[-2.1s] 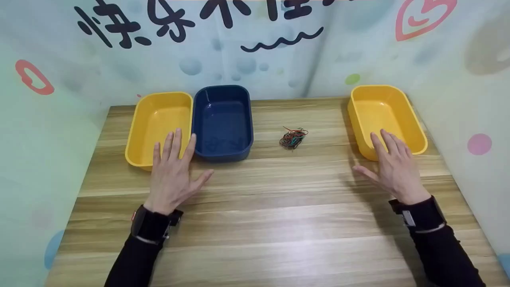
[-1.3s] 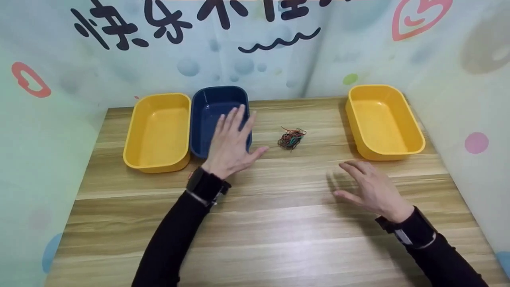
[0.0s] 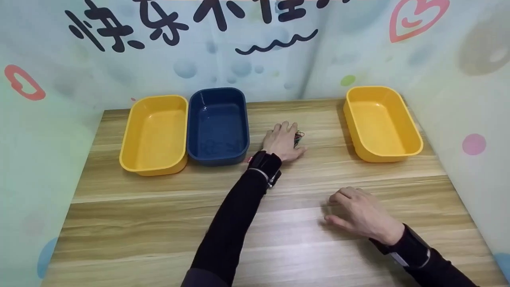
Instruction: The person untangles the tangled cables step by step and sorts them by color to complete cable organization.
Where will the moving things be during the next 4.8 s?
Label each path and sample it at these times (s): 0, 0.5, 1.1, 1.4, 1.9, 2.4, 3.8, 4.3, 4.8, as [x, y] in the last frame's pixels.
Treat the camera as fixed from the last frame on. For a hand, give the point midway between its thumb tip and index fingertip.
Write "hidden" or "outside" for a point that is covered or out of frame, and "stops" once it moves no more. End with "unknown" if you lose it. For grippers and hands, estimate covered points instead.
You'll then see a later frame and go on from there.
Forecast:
tangled bundle of colored wires: [298, 139] [298, 138] [297, 139] [292, 137] [271, 133] [260, 134] [269, 144] [262, 140] [267, 144]
left hand: [299, 130] [296, 135] [292, 135] [290, 135] [276, 128] [269, 128] [272, 138] [268, 132] [275, 139]
right hand: [327, 205] [327, 203] [330, 196] [334, 177] [317, 148] [299, 131] [270, 146] [283, 141] [286, 133]

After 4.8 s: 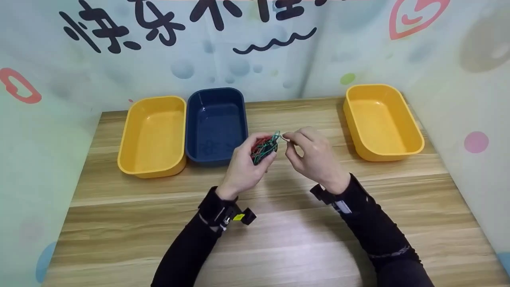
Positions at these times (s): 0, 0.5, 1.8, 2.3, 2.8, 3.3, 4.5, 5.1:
tangled bundle of colored wires: [264, 148] [265, 149] [255, 147] [249, 145] [232, 140] [215, 132] [188, 127] [184, 127]
thin green wire: [281, 136] [281, 138] [278, 143] [282, 139] [271, 138] [259, 142] [242, 146] [246, 140]
left hand: [274, 140] [274, 143] [266, 140] [261, 139] [243, 126] [225, 115] [190, 104] [184, 103]
right hand: [285, 134] [284, 134] [290, 135] [302, 127] [299, 132] [289, 145] [283, 158] [294, 150]

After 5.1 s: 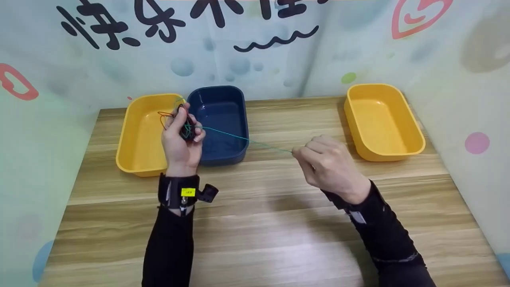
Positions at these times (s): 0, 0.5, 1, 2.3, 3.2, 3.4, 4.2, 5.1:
tangled bundle of colored wires: [184, 125] [177, 124] [182, 123] [184, 125] [192, 125] [193, 125] stops
thin green wire: [246, 140] [252, 127] [256, 124] [316, 124] [381, 86] [398, 86] [394, 96] [386, 120]
left hand: [184, 101] [177, 100] [181, 100] [186, 101] [196, 103] [196, 103] [198, 103] [201, 104]
right hand: [296, 150] [313, 125] [319, 119] [360, 109] [427, 97] [440, 96] [426, 104] [386, 136]

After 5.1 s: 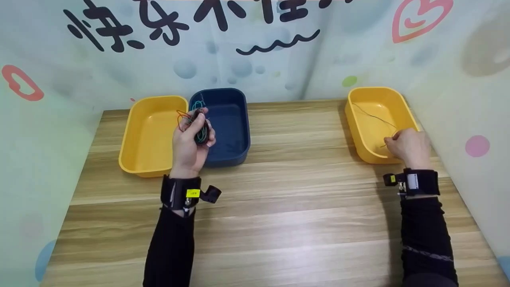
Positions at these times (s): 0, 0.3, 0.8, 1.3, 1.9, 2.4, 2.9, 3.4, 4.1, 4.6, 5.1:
tangled bundle of colored wires: [198, 128] [199, 127] [200, 128] [201, 128] [211, 130] [240, 141] [261, 158] [267, 164] [263, 158] [259, 154] [253, 146]
left hand: [204, 106] [204, 106] [205, 107] [206, 108] [219, 113] [252, 134] [272, 155] [277, 160] [271, 155] [265, 148] [250, 139]
right hand: [387, 139] [384, 141] [385, 144] [385, 132] [372, 114] [333, 117] [296, 134] [281, 148] [279, 152] [284, 154] [283, 159]

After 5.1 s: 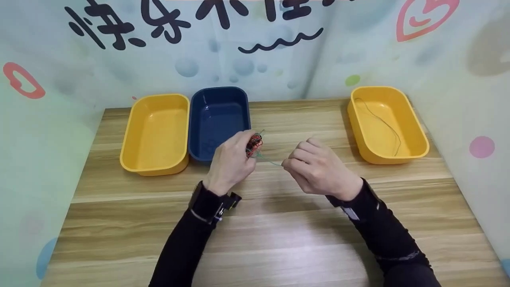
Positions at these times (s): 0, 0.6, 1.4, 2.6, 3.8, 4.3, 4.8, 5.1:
tangled bundle of colored wires: [254, 145] [246, 138] [227, 130] [204, 122] [212, 122] [211, 124] [195, 122] [186, 119]
thin green wire: [269, 162] [265, 163] [258, 158] [247, 156] [257, 145] [256, 141] [241, 147] [240, 159]
left hand: [252, 138] [240, 129] [222, 121] [200, 114] [222, 113] [217, 114] [206, 109] [201, 106]
right hand: [285, 159] [285, 161] [287, 162] [287, 167] [295, 151] [295, 148] [278, 160] [273, 174]

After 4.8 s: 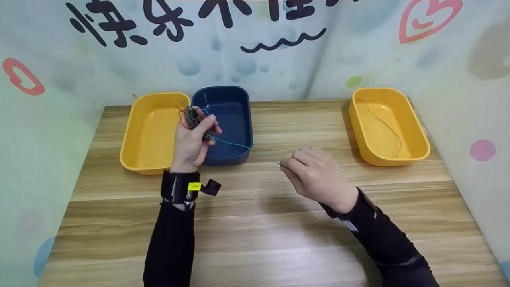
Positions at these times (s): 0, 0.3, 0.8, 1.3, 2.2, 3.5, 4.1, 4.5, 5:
tangled bundle of colored wires: [197, 121] [188, 118] [182, 120] [168, 122] [148, 124] [167, 119] [170, 119] stops
thin green wire: [243, 147] [242, 159] [237, 161] [232, 163] [245, 157] [375, 69] [399, 82] [376, 97] [368, 128]
left hand: [208, 109] [202, 105] [194, 105] [180, 105] [157, 106] [181, 104] [185, 105] stops
right hand: [280, 161] [275, 175] [273, 180] [275, 182] [297, 167] [409, 94] [424, 95] [398, 114] [383, 138]

